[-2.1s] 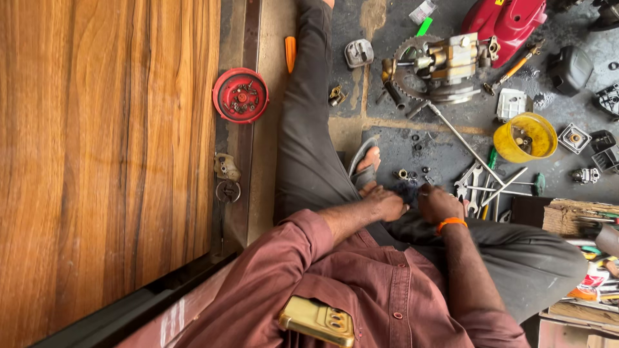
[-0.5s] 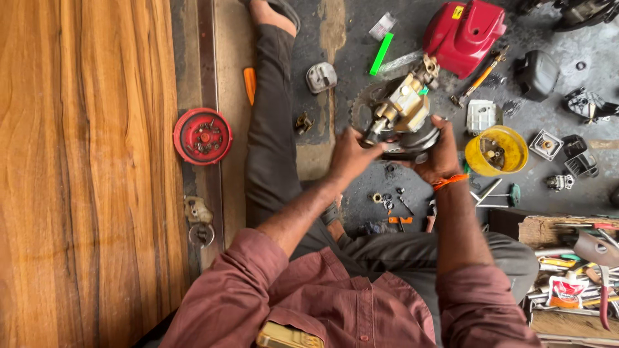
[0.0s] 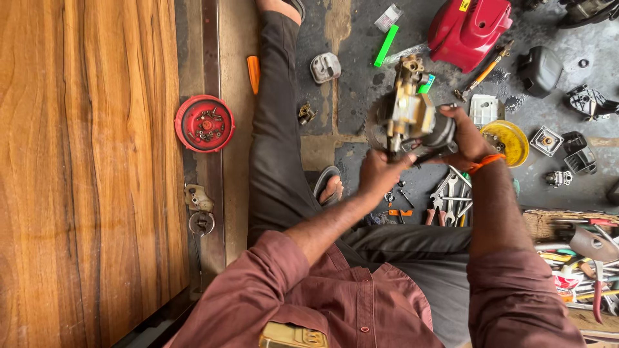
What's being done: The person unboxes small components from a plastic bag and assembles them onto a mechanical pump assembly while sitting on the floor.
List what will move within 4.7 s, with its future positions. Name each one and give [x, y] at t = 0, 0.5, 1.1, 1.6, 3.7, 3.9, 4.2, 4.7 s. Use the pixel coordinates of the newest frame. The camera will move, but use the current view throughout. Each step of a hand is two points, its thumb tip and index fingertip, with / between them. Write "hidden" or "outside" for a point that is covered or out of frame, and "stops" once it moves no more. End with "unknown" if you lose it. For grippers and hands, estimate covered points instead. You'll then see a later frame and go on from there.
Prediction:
brass and steel pump assembly: [411, 116] [416, 111] [443, 116] stops
clear plastic bag of brass parts: hidden hidden hidden hidden hidden hidden outside [455, 213]
left hand: [412, 157]/[395, 166] [402, 155]/[378, 154] [304, 162]/[263, 139] [279, 137]/[261, 123] outside outside [241, 46]/[234, 17] [439, 216]/[442, 204]
right hand: [447, 107]/[423, 118] [452, 101]/[442, 111] [371, 223]/[379, 212] [425, 210]/[427, 203] unknown

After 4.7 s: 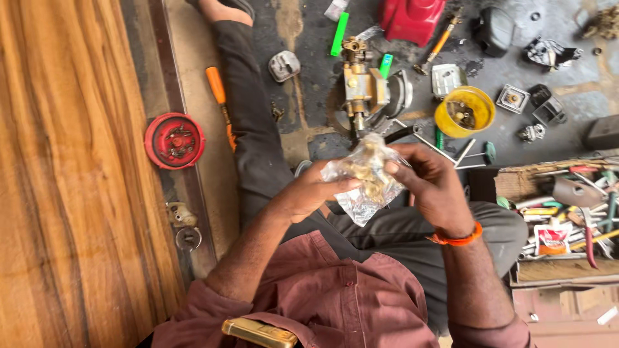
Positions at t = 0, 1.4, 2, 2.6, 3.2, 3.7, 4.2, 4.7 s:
clear plastic bag of brass parts: [368, 177] [354, 176] [363, 176] [361, 177] [360, 180] [365, 185] [356, 179] [359, 183]
left hand: [354, 182]/[362, 171] [343, 150]/[349, 164] [348, 154]/[359, 154] [350, 158]/[361, 159] [339, 155]/[352, 172] [359, 181]/[364, 177] [339, 167]/[347, 173] [355, 167]/[362, 172]
right hand: [395, 167]/[389, 148] [378, 196]/[376, 189] [377, 194]/[372, 189] [377, 188]/[384, 166] [384, 191]/[382, 185] [387, 189]/[383, 180] [380, 192]/[371, 186] [365, 190]/[365, 187]

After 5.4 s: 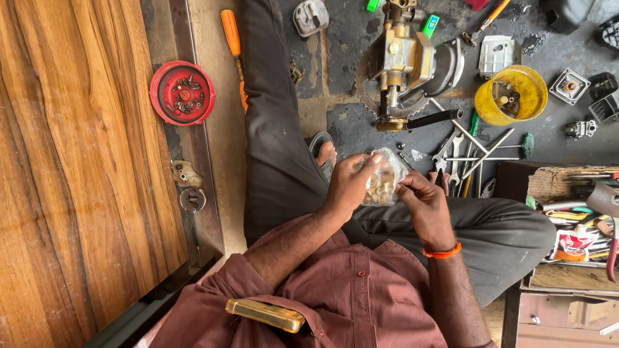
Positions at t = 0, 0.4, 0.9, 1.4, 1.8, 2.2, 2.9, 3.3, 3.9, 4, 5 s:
clear plastic bag of brass parts: [383, 178] [392, 178] [389, 179] [317, 126] hidden hidden hidden hidden hidden hidden hidden
shiny brass valve housing: hidden hidden [424, 177] [445, 172] [426, 167] [422, 168] [387, 176] [352, 163] [349, 152] stops
left hand: [376, 157]/[380, 168] [382, 162]/[383, 165] [368, 165]/[379, 159] [315, 129]/[314, 107] [72, 20]/outside [75, 1]/outside [358, 130]/[363, 129] [353, 140]/[357, 149] [342, 128]/[354, 138] [343, 128]/[354, 138] [326, 122]/[358, 138]
right hand: [399, 187]/[393, 186] [403, 186]/[399, 184] [439, 177]/[433, 177] [469, 173]/[462, 175] [447, 171]/[443, 167] [440, 169]/[433, 169] [409, 169]/[405, 174] [419, 165]/[419, 165] [381, 165]/[383, 160] [383, 158]/[386, 151] [377, 155]/[380, 152]

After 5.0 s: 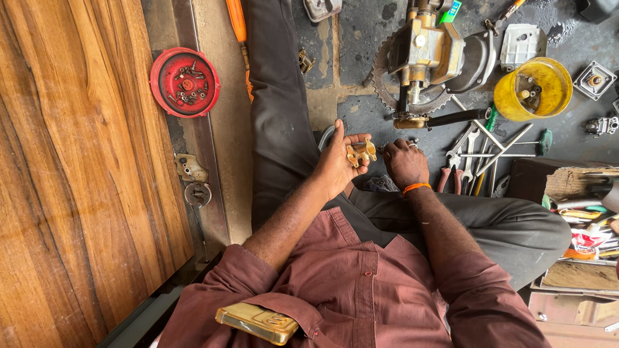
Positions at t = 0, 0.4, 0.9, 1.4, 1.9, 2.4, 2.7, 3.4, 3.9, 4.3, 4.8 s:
shiny brass valve housing: [361, 153] [355, 151] [355, 164] [363, 173] [365, 173] [360, 167] [352, 159] stops
small brass ring: hidden hidden hidden [399, 148] [386, 153] [378, 145] [363, 135] stops
left hand: [336, 121]/[369, 139] [331, 122]/[362, 139] [352, 133]/[362, 145] [373, 149]/[379, 152] [377, 150]/[381, 156] [371, 145]/[372, 150] [359, 137]/[357, 140] stops
right hand: [386, 154]/[388, 152] [387, 156]/[389, 152] [393, 154]/[394, 151] [410, 150]/[403, 148] [395, 155]/[386, 154] [383, 164]/[380, 162] [372, 187]/[376, 185] [408, 157]/[412, 157] [396, 161]/[407, 152] [395, 159]/[403, 150] [397, 157]/[401, 151]

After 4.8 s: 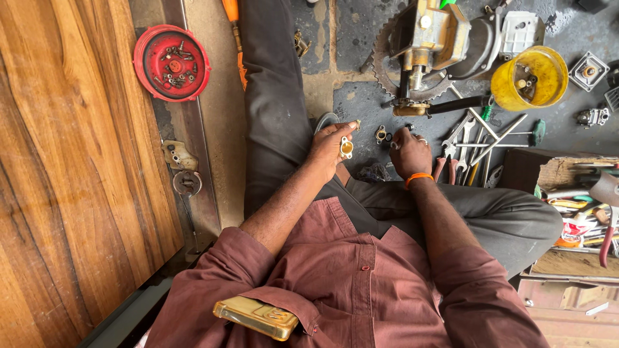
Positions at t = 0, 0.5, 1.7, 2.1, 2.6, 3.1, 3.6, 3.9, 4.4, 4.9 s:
shiny brass valve housing: [345, 148] [363, 158] [390, 169] [389, 167] [391, 169] [391, 168] stops
small white ring: [395, 145] [403, 156] [398, 182] [410, 196] [398, 204] [403, 191] [408, 178] [399, 177] hidden hidden
small brass ring: [357, 124] [379, 132] [406, 138] [403, 135] [407, 137] [410, 137] [412, 137] [412, 136] [407, 133] [406, 130]
left hand: [353, 124]/[352, 129] [373, 133]/[370, 137] [399, 140]/[399, 145] [398, 139]/[397, 145] [401, 141]/[402, 143] [402, 141]/[401, 145] [404, 139]/[402, 145] [404, 138]/[403, 143] [400, 136]/[399, 141] [399, 134]/[399, 139]
right hand: [394, 146]/[397, 140] [409, 155]/[403, 149] [404, 183]/[408, 172] [412, 197]/[404, 178] [398, 204]/[393, 172] [404, 202]/[396, 173] [415, 179]/[423, 170] [402, 177]/[410, 172] [412, 192]/[408, 176] [407, 196]/[397, 171]

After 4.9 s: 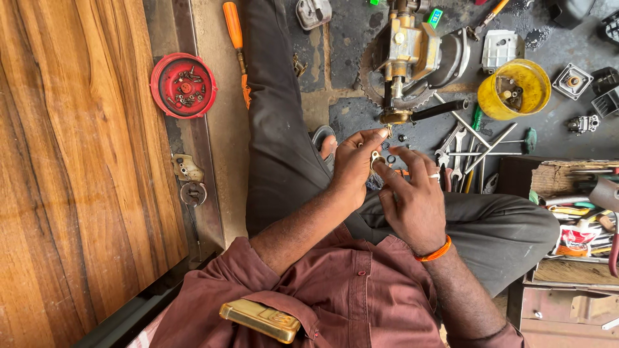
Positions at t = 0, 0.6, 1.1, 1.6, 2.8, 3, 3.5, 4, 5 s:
shiny brass valve housing: [377, 161] [367, 160] [360, 166] [369, 173] [378, 166] [379, 166] [378, 160] stops
small brass ring: [388, 130] [386, 128] [389, 139] [406, 152] hidden hidden hidden hidden hidden
left hand: [382, 133]/[383, 139] [374, 130]/[376, 133] [374, 137]/[380, 141] [384, 143]/[387, 150] [375, 127]/[386, 147] [376, 127]/[386, 147] [367, 125]/[382, 143] [371, 130]/[382, 145] [371, 132]/[378, 131]
right hand: [389, 187]/[377, 163] [372, 187]/[384, 176] [374, 178]/[380, 172] [417, 157]/[409, 155] [383, 169]/[403, 162] [383, 170]/[398, 163] [395, 166]/[398, 156] [373, 179]/[379, 165] [374, 173]/[378, 165]

